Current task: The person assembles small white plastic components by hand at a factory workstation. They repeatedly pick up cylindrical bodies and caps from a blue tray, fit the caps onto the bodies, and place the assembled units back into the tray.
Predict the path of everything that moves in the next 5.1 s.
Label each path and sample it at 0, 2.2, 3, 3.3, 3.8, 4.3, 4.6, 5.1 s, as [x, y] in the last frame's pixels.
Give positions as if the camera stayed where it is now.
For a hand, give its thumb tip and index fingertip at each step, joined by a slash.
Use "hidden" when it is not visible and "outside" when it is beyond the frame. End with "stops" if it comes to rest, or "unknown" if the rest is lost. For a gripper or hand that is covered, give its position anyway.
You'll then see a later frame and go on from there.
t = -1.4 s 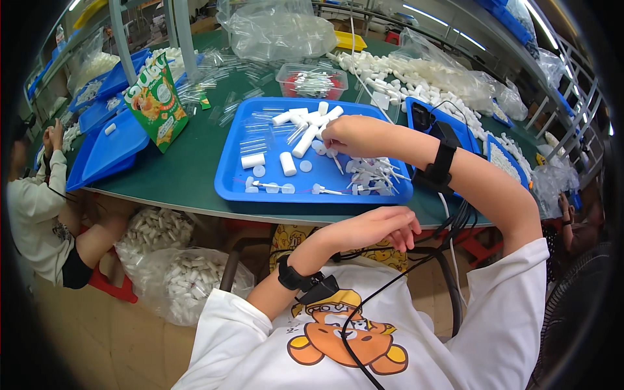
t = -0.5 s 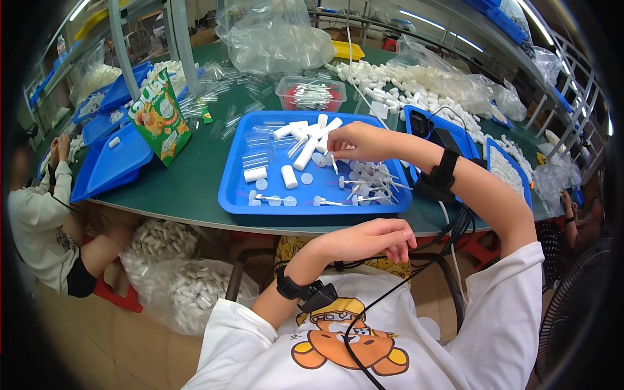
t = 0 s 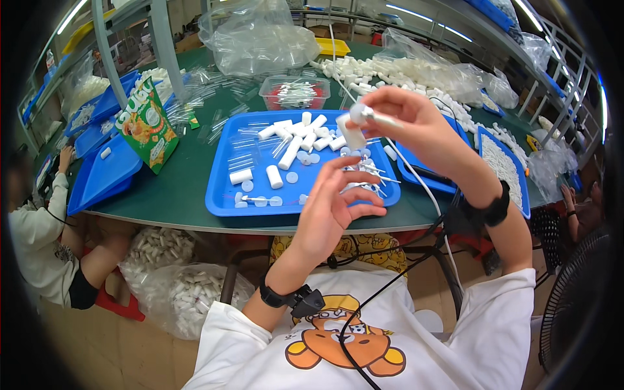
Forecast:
white cylindrical body: [351, 133] [400, 235] [400, 240] [398, 234] [402, 231] [402, 233] [424, 221] [501, 159]
translucent cap with white stem and wires: [360, 113] [413, 226] [409, 227] [407, 226] [410, 228] [405, 227] [427, 216] [502, 154]
left hand: [338, 170]/[359, 160] [400, 239]/[405, 215] [398, 244]/[394, 228] [401, 244]/[394, 226] [401, 238]/[398, 224] [395, 239]/[396, 230] [390, 228]/[392, 220] [372, 216]/[372, 217]
right hand: [372, 116]/[358, 109] [413, 240]/[409, 218] [416, 232]/[405, 221] [411, 233]/[403, 222] [414, 245]/[412, 221] [398, 251]/[396, 237] [421, 238]/[415, 231] [496, 158]/[496, 162]

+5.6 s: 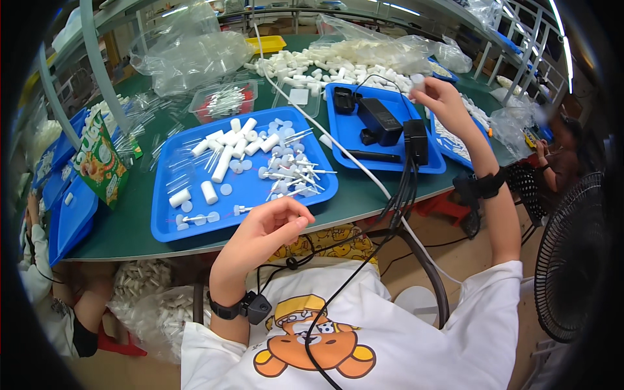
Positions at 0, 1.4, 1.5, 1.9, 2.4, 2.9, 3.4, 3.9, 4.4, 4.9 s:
white cylindrical body: [416, 88] [236, 137] [261, 193] [322, 217] [366, 219] [383, 228] [366, 242] [354, 234] [352, 243] [349, 242]
translucent cap with white stem and wires: [417, 80] [229, 128] [260, 188] [325, 209] [380, 201] [400, 217] [385, 236] [368, 225] [364, 230] [359, 227]
clear plastic tube: hidden hidden [238, 207] [292, 220] [308, 244] [323, 265] [338, 256] [335, 260] [332, 264] [343, 256]
left hand: [308, 220]/[310, 223] [233, 182]/[271, 171] [221, 184]/[267, 171] [276, 198]/[293, 186] [311, 221]/[323, 204] [345, 264]/[349, 241] [352, 267]/[348, 246] [358, 260]/[346, 239] [357, 272]/[359, 244] [343, 242]/[363, 244]
right hand: [414, 92]/[415, 94] [248, 164]/[235, 149] [271, 213]/[257, 190] [321, 239]/[299, 218] [362, 236]/[345, 217] [370, 244]/[368, 227] [352, 261]/[351, 238] [343, 251]/[341, 234] [345, 264]/[337, 245] [362, 244]/[355, 213]

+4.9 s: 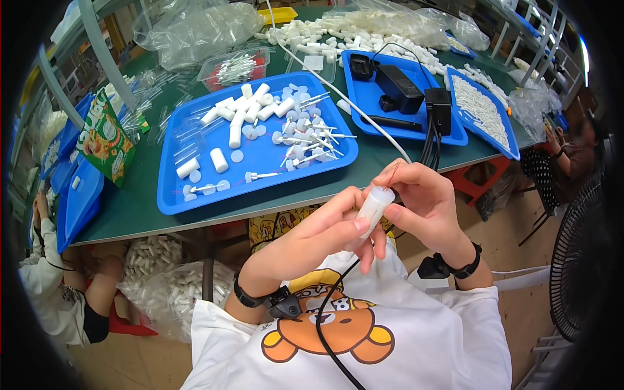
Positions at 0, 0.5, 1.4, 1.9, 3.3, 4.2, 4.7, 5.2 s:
white cylindrical body: [371, 212] [364, 217] [357, 219] [354, 222] [333, 214] [350, 207] [357, 219] [359, 225]
translucent cap with white stem and wires: [382, 195] [374, 200] [365, 205] [364, 207] [335, 198] [350, 189] [360, 203] [363, 208]
clear plastic tube: [364, 227] [361, 224] [354, 225] [352, 225] [333, 216] [350, 210] [357, 221] [359, 227]
left hand: [366, 211]/[386, 215] [357, 206]/[385, 232] [357, 207]/[378, 215] [349, 207]/[371, 188] [327, 183]/[349, 172] [333, 177]/[371, 188] [353, 194]/[379, 212] [363, 199]/[378, 217]
right hand: [385, 214]/[378, 179] [381, 215]/[375, 195] [366, 216]/[369, 199] [367, 216]/[376, 201] [339, 241]/[337, 182] [385, 192]/[364, 163] [366, 210]/[338, 189] [372, 214]/[338, 208]

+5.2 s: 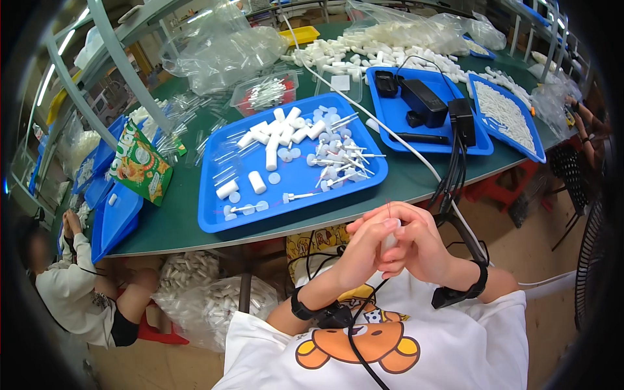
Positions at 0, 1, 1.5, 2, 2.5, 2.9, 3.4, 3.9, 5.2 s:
white cylindrical body: [389, 240] [356, 220] [372, 217] [368, 213] [362, 209] [356, 206] [242, 122] [164, 292] hidden
translucent cap with white stem and wires: [392, 223] [360, 205] [371, 200] [367, 206] [362, 199] [358, 192] [234, 108] [166, 287] hidden
clear plastic tube: [389, 242] [356, 222] [372, 220] [368, 214] [362, 211] [356, 209] [244, 126] [164, 293] hidden
left hand: [392, 215]/[407, 232] [362, 202]/[380, 206] [359, 189]/[385, 204] [378, 205]/[392, 207] [368, 202]/[382, 206] [326, 188]/[341, 148] [249, 170]/[247, 133] [362, 203]/[358, 200] [379, 204]/[375, 197]
right hand: [400, 229]/[369, 224] [420, 201]/[391, 185] [425, 193]/[397, 181] [431, 199]/[402, 186] [404, 226]/[393, 219] [374, 228]/[376, 195] [241, 139]/[252, 130] [150, 286]/[173, 279] [298, 106]/[306, 106]

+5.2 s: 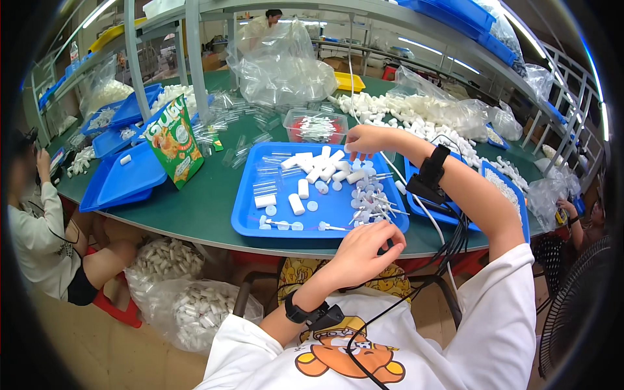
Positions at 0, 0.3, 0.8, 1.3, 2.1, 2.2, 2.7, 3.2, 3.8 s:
white cylindrical body: [326, 151] [325, 152] [325, 149] [386, 167] [406, 254] [409, 257] [405, 265] [408, 275] [415, 275]
translucent cap with white stem and wires: hidden hidden hidden [375, 182] [424, 276] [424, 273] [410, 270] [415, 267] [421, 264]
left hand: [399, 249]/[396, 244] [401, 250]/[397, 245] [397, 249]/[396, 244] [357, 213]/[369, 201] [402, 263]/[402, 240] [406, 267]/[405, 244] [406, 276]/[410, 253] [408, 279]/[411, 260] [412, 278]/[416, 260]
right hand: [345, 150]/[349, 152] [328, 145]/[326, 145] [321, 150]/[319, 148] [400, 191]/[388, 175] [426, 280]/[424, 264] [425, 281]/[424, 264] [412, 278]/[410, 261] [413, 279]/[415, 260] [418, 275]/[421, 258]

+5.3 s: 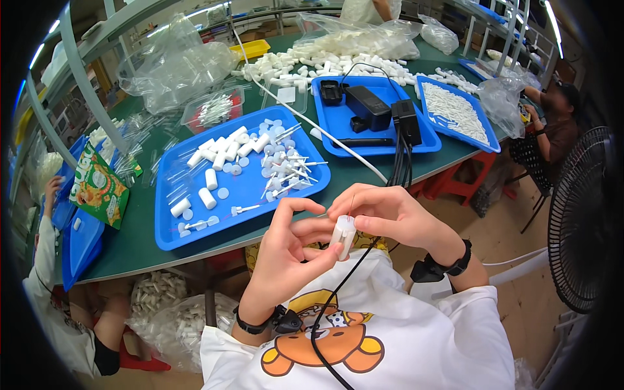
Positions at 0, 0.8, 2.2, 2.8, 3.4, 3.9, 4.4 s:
white cylindrical body: [341, 240] [342, 237] [339, 217] [339, 216] [345, 217] [348, 221] [349, 221]
translucent cap with white stem and wires: [346, 222] [345, 219] [344, 210] [345, 207] [350, 208] [354, 211] [355, 210]
left hand: [341, 248]/[322, 211] [332, 243]/[330, 216] [335, 226]/[332, 206] [336, 223]/[334, 206] [339, 229]/[336, 206] [344, 227]/[343, 214] [344, 229]/[344, 211]
right hand: [355, 227]/[336, 216] [353, 225]/[343, 217] [357, 210]/[342, 202] [350, 222]/[338, 194] [346, 237]/[330, 187] [345, 226]/[329, 207] [345, 227]/[328, 204]

